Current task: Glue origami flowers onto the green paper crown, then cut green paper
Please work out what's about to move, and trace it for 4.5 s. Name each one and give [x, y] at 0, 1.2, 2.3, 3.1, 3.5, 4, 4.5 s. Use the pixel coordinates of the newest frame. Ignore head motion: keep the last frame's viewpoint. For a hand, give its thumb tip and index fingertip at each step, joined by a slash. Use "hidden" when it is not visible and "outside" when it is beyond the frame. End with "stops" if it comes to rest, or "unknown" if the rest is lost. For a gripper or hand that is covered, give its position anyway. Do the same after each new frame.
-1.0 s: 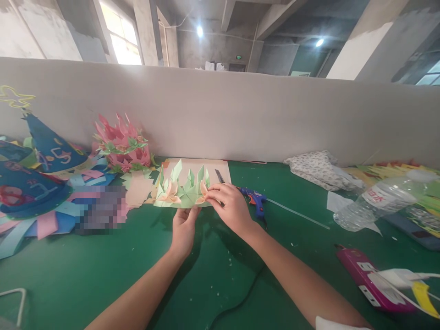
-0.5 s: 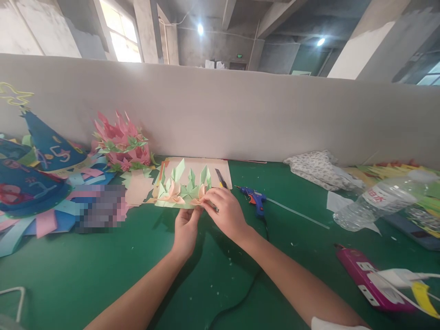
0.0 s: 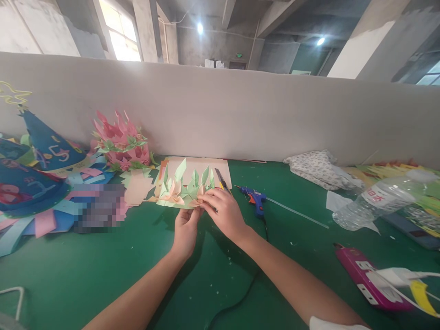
peach origami flower: [199, 196] [200, 196] [201, 197] [199, 194] [180, 192] [165, 196] [160, 194]
left hand: [200, 206]/[198, 195] [203, 207]/[204, 203] [204, 209]/[204, 207] [203, 207]/[199, 196] [196, 201]/[180, 183] [199, 204]/[188, 188] [192, 199]/[190, 190]
right hand: [204, 202]/[197, 199] [202, 203]/[197, 201] [202, 204]/[197, 203] [203, 202]/[196, 197] [234, 184]/[229, 184] [256, 203]/[266, 212] [259, 205]/[263, 211]

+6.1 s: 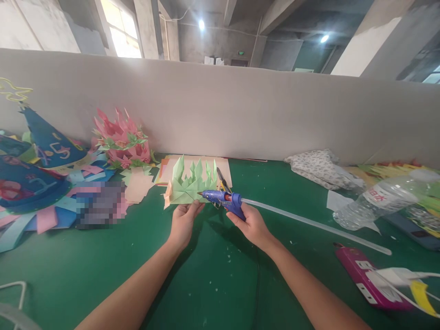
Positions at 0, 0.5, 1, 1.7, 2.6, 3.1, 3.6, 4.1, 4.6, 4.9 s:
blue hot glue gun: [225, 200] [226, 200] [227, 200] [228, 201] [227, 202] [244, 187] [262, 186] stops
left hand: [199, 200]/[202, 199] [201, 201]/[204, 202] [200, 199]/[203, 199] [198, 200]/[202, 198] [202, 201]/[204, 200] [199, 201]/[201, 198] [193, 198]/[193, 194] stops
right hand: [229, 213]/[225, 206] [228, 212]/[227, 208] [229, 212]/[228, 208] [228, 213]/[227, 201] [228, 213]/[228, 208] [244, 199]/[241, 197] [261, 191]/[270, 191] [243, 193]/[238, 191] [228, 199]/[218, 196] [225, 194]/[218, 200]

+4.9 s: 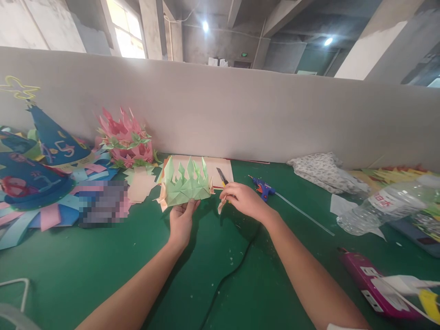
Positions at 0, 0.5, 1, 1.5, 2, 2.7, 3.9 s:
green paper crown: [186, 184] [194, 187] [194, 187] [194, 187] [192, 185] [192, 187] [195, 188]
peach origami flower: [163, 196] [174, 197] [175, 197] [174, 197] [168, 196] [168, 198] [172, 200]
peach origami flower: [222, 204] [204, 202] [200, 200] [202, 197] [198, 193] [197, 194] [202, 197]
left hand: [195, 198]/[195, 194] [207, 205]/[206, 195] [207, 205]/[207, 194] [205, 203]/[207, 196] [200, 199]/[202, 195] [199, 199]/[202, 195] [202, 202]/[203, 195]
right hand: [228, 196]/[221, 201] [210, 194]/[209, 197] [207, 192]/[205, 193] [207, 193]/[207, 190] [203, 198]/[193, 195] [202, 201]/[191, 197] [205, 202]/[199, 202]

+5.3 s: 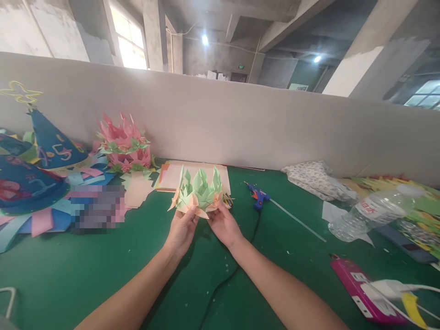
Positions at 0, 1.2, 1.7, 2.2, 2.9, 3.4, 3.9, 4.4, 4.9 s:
green paper crown: [199, 192] [199, 188] [195, 184] [187, 163] stops
peach origami flower: [193, 207] [183, 199] hidden hidden hidden hidden hidden hidden hidden
yellow utility knife: [228, 200] [228, 200] [228, 200] [228, 200] [224, 187] [244, 199] stops
left hand: [195, 204]/[192, 196] [197, 204]/[185, 191] [200, 202]/[191, 187] [197, 175]/[193, 176] [178, 199]/[181, 198] [177, 199]/[180, 198] [179, 197]/[183, 206] [182, 203]/[187, 202] [183, 205]/[188, 205]
right hand: [217, 202]/[215, 198] [210, 208]/[211, 200] [211, 196]/[212, 188] [206, 169]/[208, 168] [226, 203]/[223, 202] [214, 212]/[206, 209] [237, 198]/[225, 186] [228, 189]/[219, 181] [223, 186]/[217, 182]

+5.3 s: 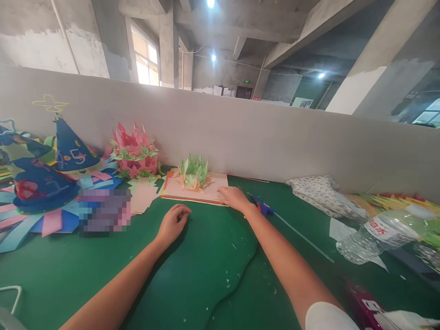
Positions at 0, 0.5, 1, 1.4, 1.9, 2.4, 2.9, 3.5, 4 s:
left hand: [186, 214]/[191, 214] [186, 213]/[191, 214] [187, 213]/[190, 213] [204, 214]/[210, 215] [211, 207]/[214, 202] [199, 195]/[205, 187] [205, 200]/[206, 188] stops
right hand: [222, 200]/[218, 192] [224, 197]/[217, 197] [227, 202]/[217, 196] [226, 199]/[219, 196] [224, 190]/[221, 192] [224, 193]/[224, 192] [221, 203]/[221, 202] [221, 196]/[220, 198] [223, 194]/[218, 194]

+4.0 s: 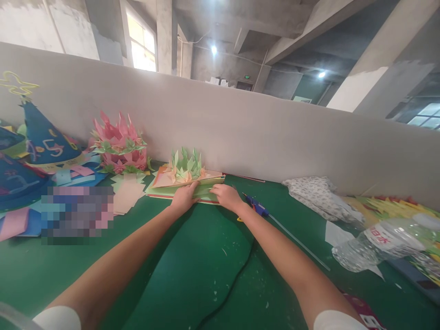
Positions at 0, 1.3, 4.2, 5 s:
light green paper sheets: [198, 192] [194, 190] [195, 252] [172, 278]
left hand: [199, 199]/[199, 185] [197, 194]/[200, 189] [173, 209]/[172, 199] [159, 221]/[158, 198]
right hand: [216, 194]/[211, 193] [215, 191]/[216, 194] [232, 202]/[229, 187] [213, 231]/[210, 219]

